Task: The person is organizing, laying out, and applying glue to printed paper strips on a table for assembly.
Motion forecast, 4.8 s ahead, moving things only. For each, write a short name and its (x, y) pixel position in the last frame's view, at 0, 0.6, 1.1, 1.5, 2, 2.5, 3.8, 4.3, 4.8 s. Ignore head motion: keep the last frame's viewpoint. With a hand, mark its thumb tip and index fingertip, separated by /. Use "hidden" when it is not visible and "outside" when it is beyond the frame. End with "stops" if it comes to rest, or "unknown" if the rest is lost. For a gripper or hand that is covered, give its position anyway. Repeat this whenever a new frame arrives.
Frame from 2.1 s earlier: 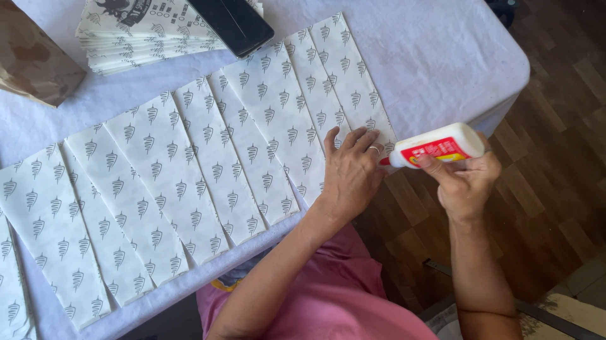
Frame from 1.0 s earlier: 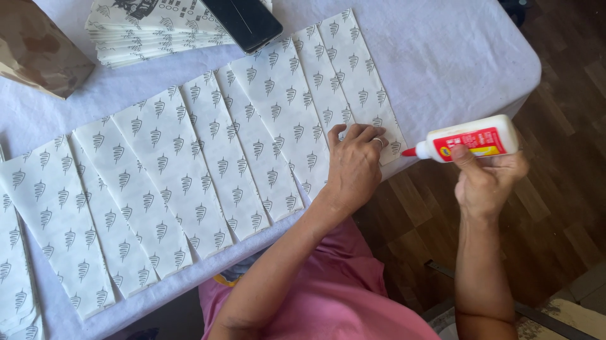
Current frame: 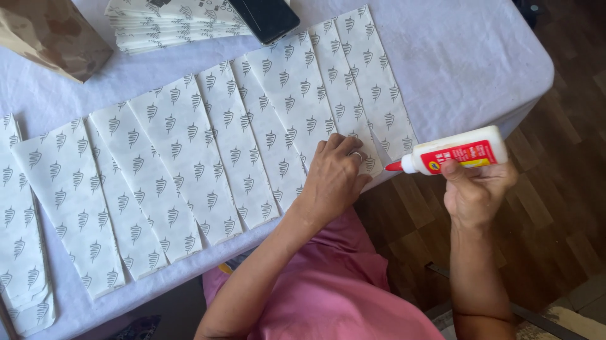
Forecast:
white glue bottle with red nozzle: (454, 154) (422, 161) (413, 163) (467, 156) (412, 164) (372, 176) (385, 171) (334, 188) (368, 178)
left hand: (367, 178)/(360, 161) (371, 186)/(364, 161) (350, 170)/(362, 162) (347, 170)/(362, 161) (329, 186)/(325, 181) (331, 205)/(327, 179) (283, 195)/(286, 201) (297, 220)/(290, 199) (293, 208)/(289, 198)
right hand: (446, 160)/(461, 151) (411, 172)/(437, 153) (402, 168)/(421, 159) (462, 162)/(476, 160) (404, 172)/(418, 158) (364, 190)/(381, 167) (379, 180)/(392, 162) (329, 204)/(344, 178) (364, 191)/(384, 169)

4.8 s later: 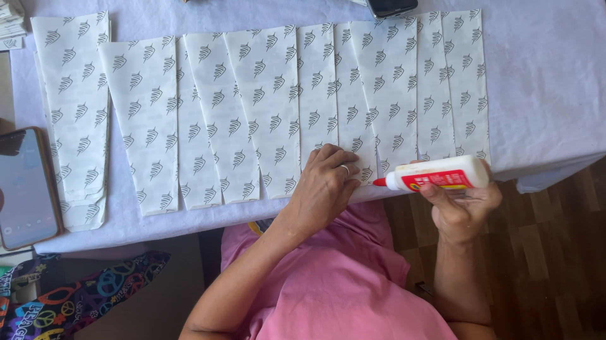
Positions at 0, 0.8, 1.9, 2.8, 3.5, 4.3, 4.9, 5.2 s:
white glue bottle with red nozzle: (436, 176) (436, 171) (391, 176) (399, 182) (398, 176) (331, 182) (350, 179) (320, 181)
left hand: (358, 183)/(357, 172) (330, 169)/(335, 165) (323, 189)/(319, 179) (316, 185)/(318, 181) (306, 180)/(319, 179) (282, 208)/(279, 183) (282, 197)/(281, 178) (269, 190)/(281, 179)
right hand: (427, 187)/(455, 171) (429, 179)/(448, 162) (385, 189)/(404, 170) (388, 191)/(410, 183) (389, 182)/(409, 179) (315, 198)/(337, 173) (329, 193)/(361, 167) (302, 197)/(324, 173)

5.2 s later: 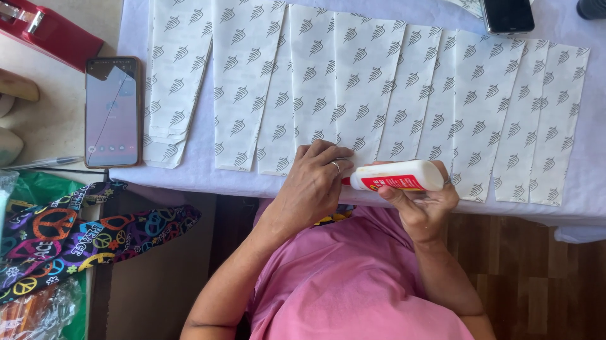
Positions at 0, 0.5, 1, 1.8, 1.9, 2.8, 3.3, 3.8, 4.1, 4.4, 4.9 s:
white glue bottle with red nozzle: (395, 178) (437, 181) (371, 170) (378, 173) (371, 171) (386, 165) (320, 159) (344, 157) (341, 161) (318, 160) (359, 159)
left hand: (339, 175)/(353, 166) (331, 162)/(341, 154) (305, 185)/(312, 162) (307, 178)/(313, 162) (307, 178)/(313, 163) (269, 157)/(270, 152) (260, 187)/(267, 162) (262, 184)/(268, 160) (269, 175)/(270, 159) (262, 176)/(268, 161) (244, 172)/(257, 160)
right hand: (372, 189)/(401, 170) (431, 188)/(447, 173) (351, 184)/(380, 161) (354, 186)/(388, 165) (353, 183)/(383, 163) (375, 174)/(397, 162) (310, 174)/(333, 152) (337, 171)/(357, 148) (329, 176)/(353, 150) (307, 176)/(330, 152) (350, 171)/(381, 146)

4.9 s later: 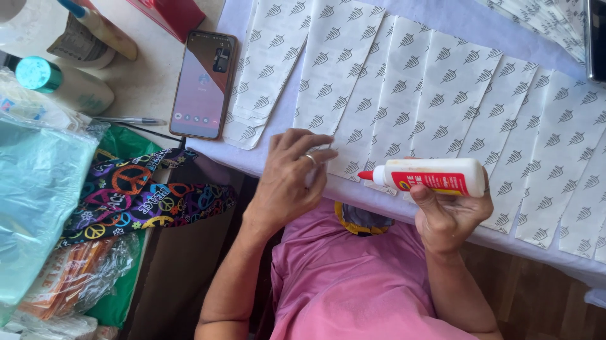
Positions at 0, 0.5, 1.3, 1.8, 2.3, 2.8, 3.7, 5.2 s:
white glue bottle with red nozzle: (428, 178) (371, 154) (372, 154) (356, 153) (351, 155) (390, 164) outside outside
left hand: (320, 168)/(336, 159) (294, 163)/(299, 148) (293, 163)/(298, 146) (297, 160)/(297, 147) (291, 160)/(298, 147) (282, 159)/(300, 147) (505, 194)/(529, 187) outside/(597, 258)
right hand: (416, 187)/(454, 170) (363, 168)/(388, 147) (364, 170)/(391, 148) (349, 166)/(376, 146) (342, 170)/(368, 149) (383, 176)/(406, 160) outside outside

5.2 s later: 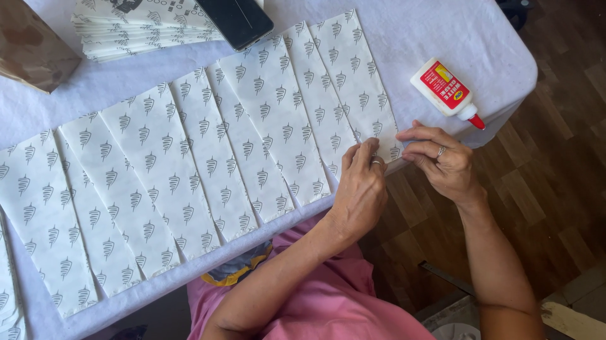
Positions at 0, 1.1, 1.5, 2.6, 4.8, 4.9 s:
printed white paper strip: (325, 98) (325, 98) (325, 98) (331, 103) (348, 89) (355, 86)
left hand: (384, 165)/(381, 167) (390, 158)/(381, 149) (382, 161)/(381, 157) (353, 184)/(351, 182) (379, 169)/(377, 158) (375, 172)/(373, 161)
right hand: (399, 152)/(399, 153) (396, 146)/(403, 134) (385, 150)/(400, 129) (369, 176)/(365, 170) unknown

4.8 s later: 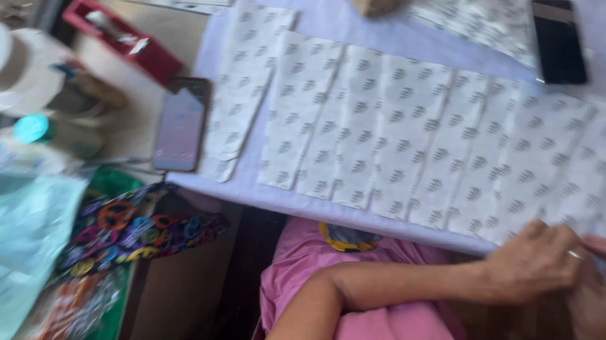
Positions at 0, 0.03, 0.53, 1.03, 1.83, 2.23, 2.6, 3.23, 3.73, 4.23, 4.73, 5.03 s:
printed white paper strip: (535, 162) (535, 162) (535, 162) (532, 167) (532, 166) (529, 171) (527, 171) (536, 175) (585, 175) stops
left hand: (567, 261)/(572, 251) (564, 261)/(570, 251) (489, 250)/(517, 241) (488, 245)/(511, 242) (503, 243)/(501, 239) (493, 242)/(503, 242) (498, 244)/(507, 232) (497, 252)/(514, 247) (467, 241)/(470, 233) (473, 246)/(463, 245) (460, 235)/(456, 237) (457, 236)/(460, 237)

